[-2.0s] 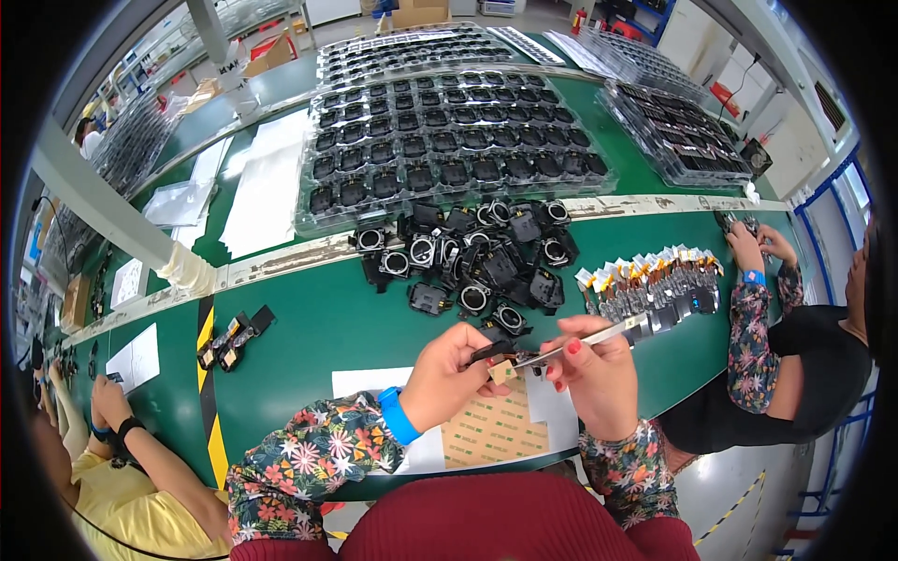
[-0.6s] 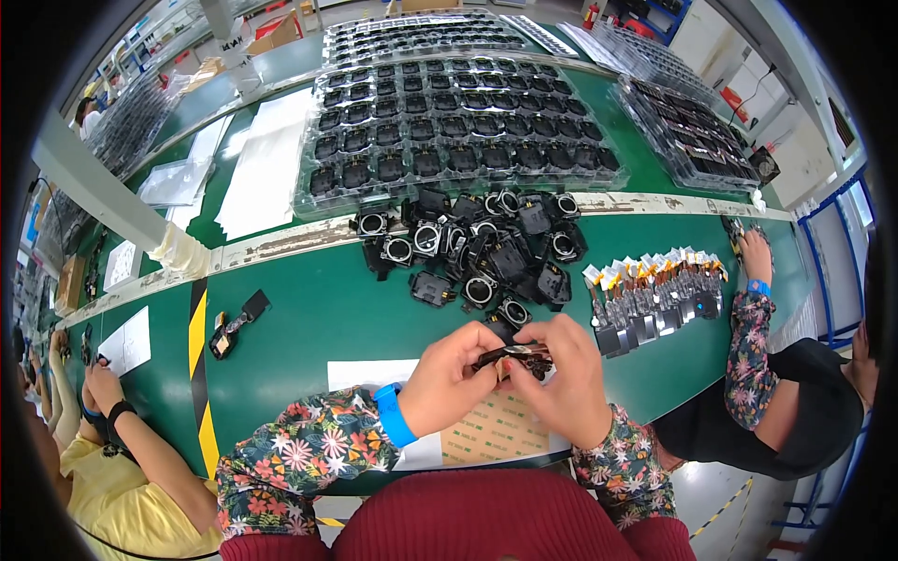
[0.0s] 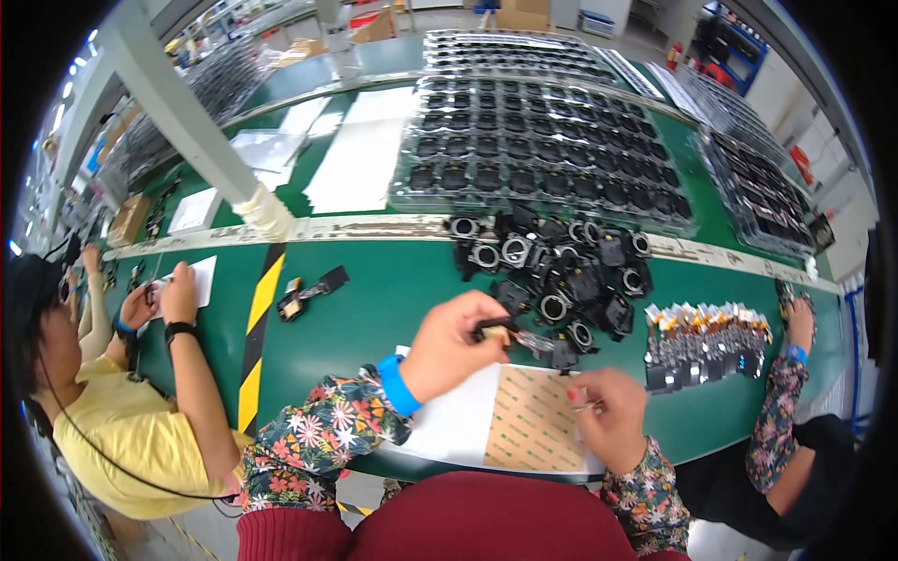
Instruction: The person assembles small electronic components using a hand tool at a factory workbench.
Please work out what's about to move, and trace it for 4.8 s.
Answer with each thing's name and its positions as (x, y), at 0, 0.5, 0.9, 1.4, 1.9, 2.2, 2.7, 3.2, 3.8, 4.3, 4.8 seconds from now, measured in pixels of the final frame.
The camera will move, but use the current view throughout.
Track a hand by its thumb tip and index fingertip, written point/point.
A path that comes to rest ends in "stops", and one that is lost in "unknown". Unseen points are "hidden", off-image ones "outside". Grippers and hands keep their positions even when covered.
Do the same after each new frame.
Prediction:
metal tweezers: (582, 405) (514, 433) (510, 435) (574, 381) (623, 333) (636, 321) (679, 306) (644, 346) (545, 404) (538, 403) (532, 406)
black housing with flex cable attached: (495, 331) (284, 320) (276, 321) (265, 323) stops
black plastic housing: (512, 297) (512, 297) (512, 297) (512, 297) (505, 306) (500, 312) (531, 366) (548, 358) (548, 351) (550, 350) (539, 354)
flex cable with small screen: (655, 351) (655, 351) (655, 351) (655, 351) (646, 345) (640, 342) (630, 336) (595, 352) hidden hidden hidden
left hand: (495, 341)/(501, 321) (282, 318)/(273, 310) (297, 302)/(294, 277) (475, 307)/(498, 288) (497, 314)/(511, 301) (499, 317)/(510, 298) (524, 360)/(548, 334) (532, 353)/(547, 338) (533, 349)/(547, 336) (534, 357)/(544, 340) (531, 360)/(532, 349)
right hand: (575, 396)/(577, 382) (537, 423)/(523, 403) (538, 428)/(523, 404) (592, 388)/(596, 383) (643, 349)/(650, 343) (649, 339)/(650, 336) (641, 325)/(633, 298) (602, 356)/(604, 330) (573, 394)/(557, 359) (573, 399)/(556, 357) (568, 398)/(549, 363)

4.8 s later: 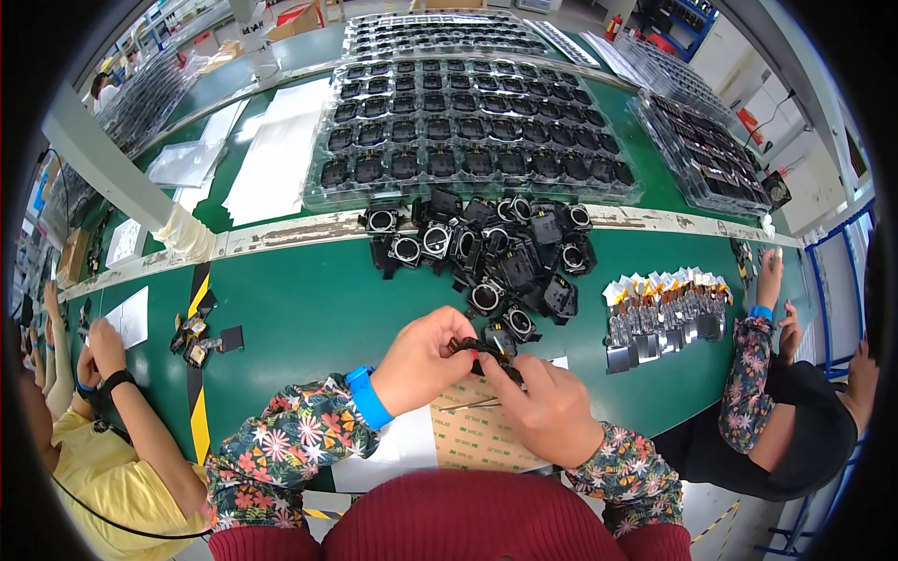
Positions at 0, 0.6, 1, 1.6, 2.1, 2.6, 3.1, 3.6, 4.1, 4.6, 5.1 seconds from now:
metal tweezers: (477, 404) (476, 404) (475, 407) (475, 411) (501, 401) (615, 389) (581, 395) (617, 377) (582, 378) (577, 396) (556, 459)
black plastic housing: (477, 349) (476, 347) (476, 349) (474, 349) (471, 351) (493, 375) (492, 370) (493, 373) (498, 354) stops
flex cable with small screen: hidden hidden hidden hidden hidden (531, 388) (530, 383) (530, 389) (536, 359) (537, 365) (541, 368)
tan adhesive tape piece: hidden hidden hidden hidden hidden hidden (540, 438) (570, 418) (502, 371) stops
left hand: (471, 355)/(470, 343) (467, 363)/(484, 343) (467, 363)/(483, 344) (470, 360)/(482, 348) (469, 359)/(475, 350) (485, 378)/(493, 367) (491, 372)/(495, 365) (491, 373)/(496, 364) (493, 366)/(497, 354) stops
right hand: (516, 390)/(489, 357) (510, 389)/(491, 354) (514, 389)/(490, 358) (511, 392)/(490, 357) (513, 389)/(492, 358) (595, 396)/(579, 394) (556, 413)/(548, 409) (624, 363)/(608, 363) (576, 370)/(566, 353) (549, 386)/(552, 369) (529, 413)/(522, 402)

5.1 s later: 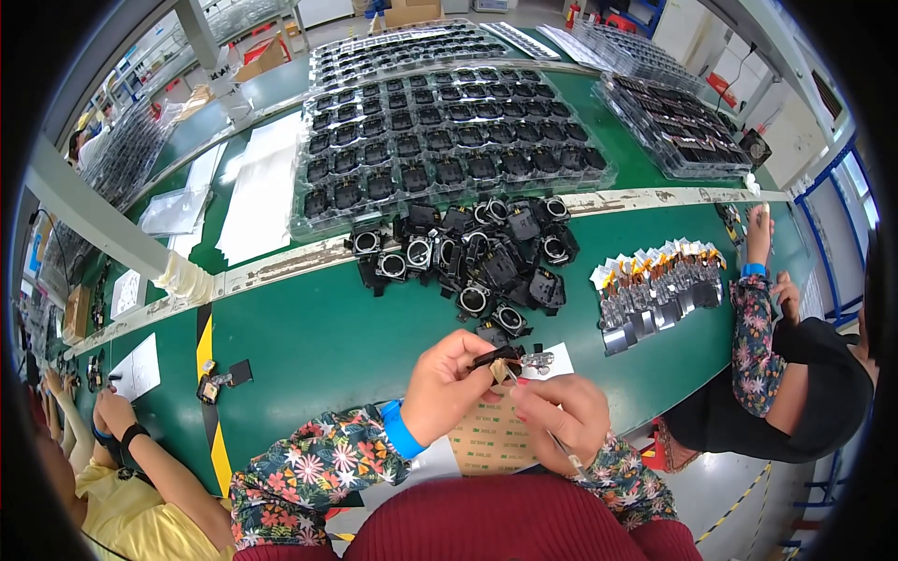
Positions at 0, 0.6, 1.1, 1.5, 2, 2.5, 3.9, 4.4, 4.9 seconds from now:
metal tweezers: (561, 446) (561, 463) hidden hidden hidden (468, 431) hidden (574, 315) (614, 300)
black plastic housing: (495, 358) (486, 351) (479, 353) (478, 350) (466, 358) (284, 341) hidden hidden hidden
flex cable with small screen: (536, 360) (526, 356) (502, 362) (441, 349) (372, 331) (317, 316) hidden hidden hidden
black plastic housing: (509, 320) (509, 320) hidden hidden hidden hidden (500, 337) (480, 331) (485, 372)
left hand: (492, 369)/(496, 354) (486, 359)/(488, 349) (468, 358)/(466, 351) (471, 364)/(472, 345) (457, 357)/(456, 343) (288, 342)/(283, 328) (487, 351)/(496, 317) (481, 329)/(483, 299) (481, 361)/(492, 352)
right hand: (529, 406)/(518, 394) (518, 415)/(516, 399) (494, 364)/(502, 345) (491, 360)/(498, 346) (482, 369)/(496, 347) (467, 414)/(459, 400) (554, 359)/(559, 351) (604, 312)/(609, 308) (614, 295)/(615, 293)

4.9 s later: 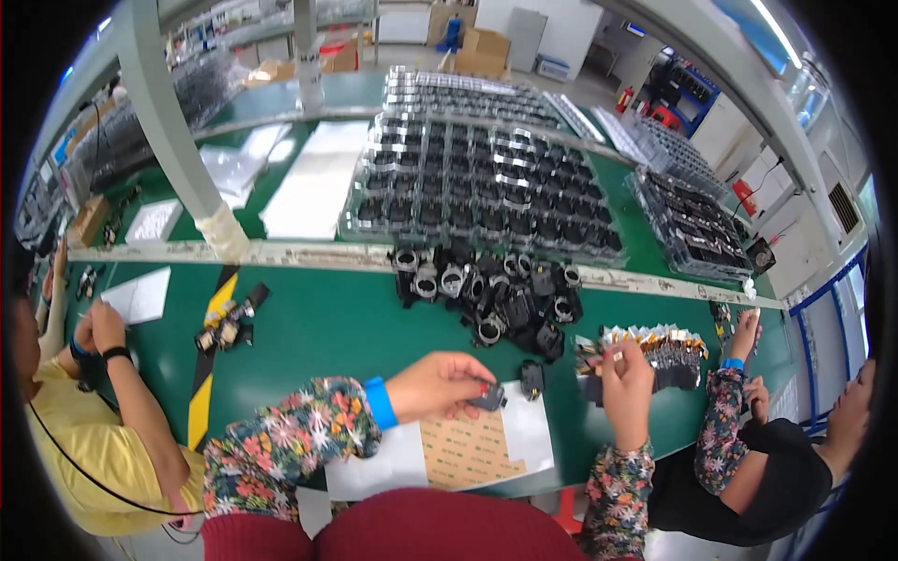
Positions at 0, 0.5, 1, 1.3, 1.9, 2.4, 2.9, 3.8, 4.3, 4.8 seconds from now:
metal tweezers: (605, 364) (645, 356) (630, 351) (614, 361) (645, 366) (633, 374) (633, 372) (629, 374) (624, 381) (623, 388)
black plastic housing: (485, 397) (486, 398) (522, 400) (550, 391) (566, 383) (559, 406) (550, 402) (535, 412) (526, 418) (525, 420)
flex cable with small screen: (591, 372) (605, 373) (582, 366) (574, 370) (609, 366) (594, 373) (592, 373) (590, 372) (584, 380) (579, 383)
left hand: (483, 387)/(493, 383) (474, 396)/(492, 386) (511, 396)/(528, 386) (543, 387)/(559, 379) (561, 379)/(569, 375) (564, 394)/(576, 385) (570, 408)/(579, 369) (563, 414)/(577, 395) (566, 375)/(563, 388) (564, 377)/(568, 386)
right hand: (606, 359)/(607, 357) (618, 346)/(615, 346) (603, 345)/(601, 343) (586, 352)/(582, 350) (623, 345)/(619, 342) (614, 352)/(610, 351) (609, 353)/(608, 348) (603, 354)/(602, 351) (599, 360)/(599, 356) (595, 364)/(596, 361)

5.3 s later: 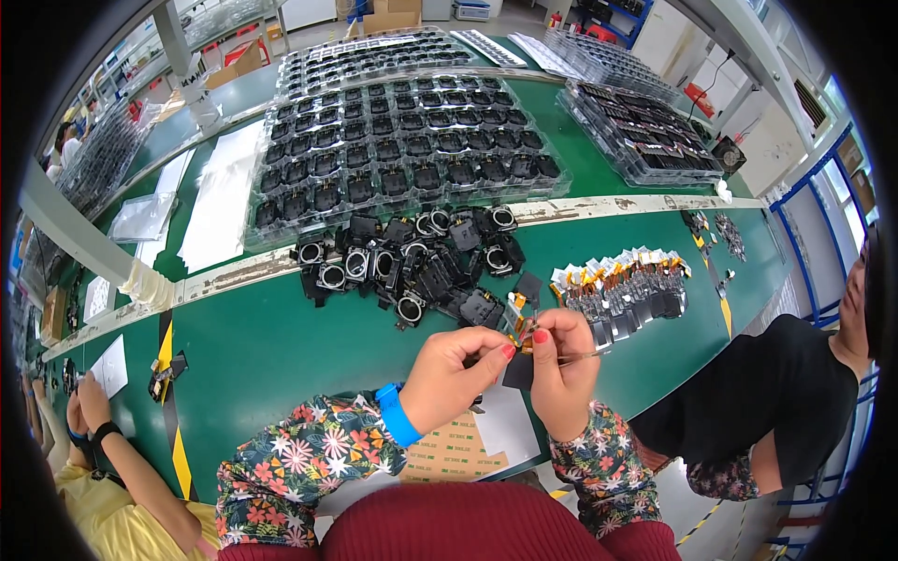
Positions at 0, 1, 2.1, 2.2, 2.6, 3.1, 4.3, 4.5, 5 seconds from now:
metal tweezers: (578, 356) (578, 321) (471, 413) (498, 410) (459, 436) (454, 445) (441, 445) (444, 438) (541, 407)
black plastic housing: (469, 395) (467, 379) (436, 380) (437, 378) (440, 385) (440, 385) (429, 391) (429, 386) (425, 367)
flex cable with small screen: (521, 353) (517, 340) (456, 365) (462, 362) (464, 376) (477, 402) hidden hidden (471, 393)
left hand: (509, 351)/(513, 355) (484, 328)/(494, 343) (427, 376)/(440, 361) (426, 375)/(440, 361) (427, 384)/(446, 369) (427, 389)/(445, 376) (424, 396)/(428, 384) (427, 394)/(433, 383) (418, 373)/(431, 363)
right hand: (536, 331)/(537, 326) (542, 320)/(545, 317) (486, 378)/(456, 360) (503, 374)/(473, 353) (483, 409)/(453, 386) (492, 428)/(453, 394) (471, 425)/(440, 399) (471, 419)/(443, 395) (521, 421)/(505, 428)

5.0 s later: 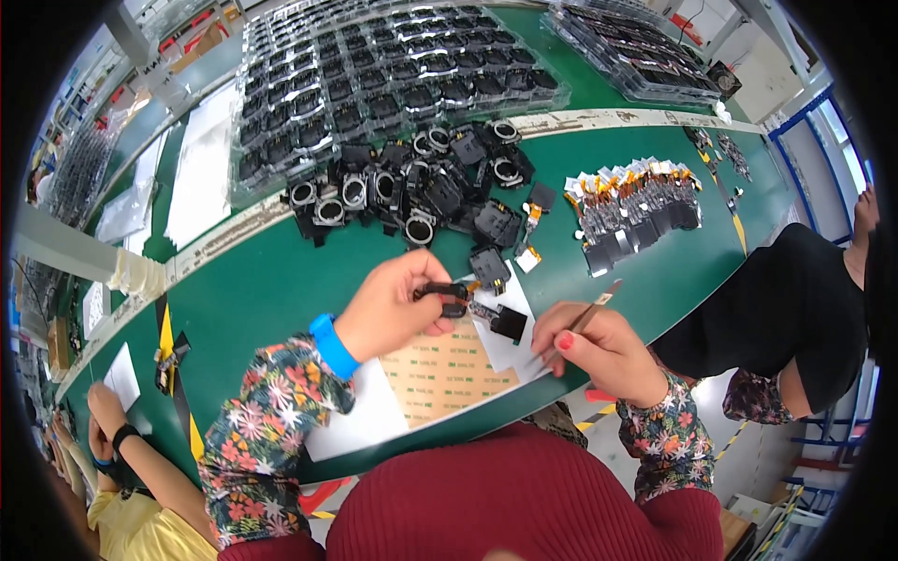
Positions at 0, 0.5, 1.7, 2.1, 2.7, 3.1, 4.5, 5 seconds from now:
metal tweezers: (578, 323) (559, 326) (559, 305) (555, 329) (573, 367) hidden (542, 305) (533, 216)
black plastic housing: (443, 296) (454, 306) (448, 279) (447, 278) (446, 280) (446, 282) (180, 353) (180, 353)
flex cable with small screen: (497, 318) (500, 322) (496, 281) (497, 281) (496, 287) (497, 288) (203, 326) (203, 326)
flex cable with orange tape and white tab: (533, 220) (533, 220) (533, 220) (533, 220) (533, 220) (533, 220) (533, 220) (527, 239)
tan adhesive tape piece: hidden (506, 380) (474, 299) (474, 298) (471, 296) (470, 307) hidden hidden
black plastic housing: (488, 268) (488, 268) (488, 268) (488, 268) (488, 268) (488, 268) hidden (449, 304)
left hand: (437, 303)/(449, 290) (461, 312)/(470, 298) (469, 292)/(468, 279) (472, 293)/(470, 281) (461, 296)/(465, 282) (465, 301)/(470, 285) (472, 295)/(492, 276) (441, 311)/(444, 289)
right hand: (559, 340)/(542, 350) (538, 345)/(536, 341) (543, 300)/(542, 280) (523, 319)/(527, 301) (515, 316)/(507, 299) (487, 295)/(492, 271) (545, 282)/(554, 274) (556, 220)/(540, 205)

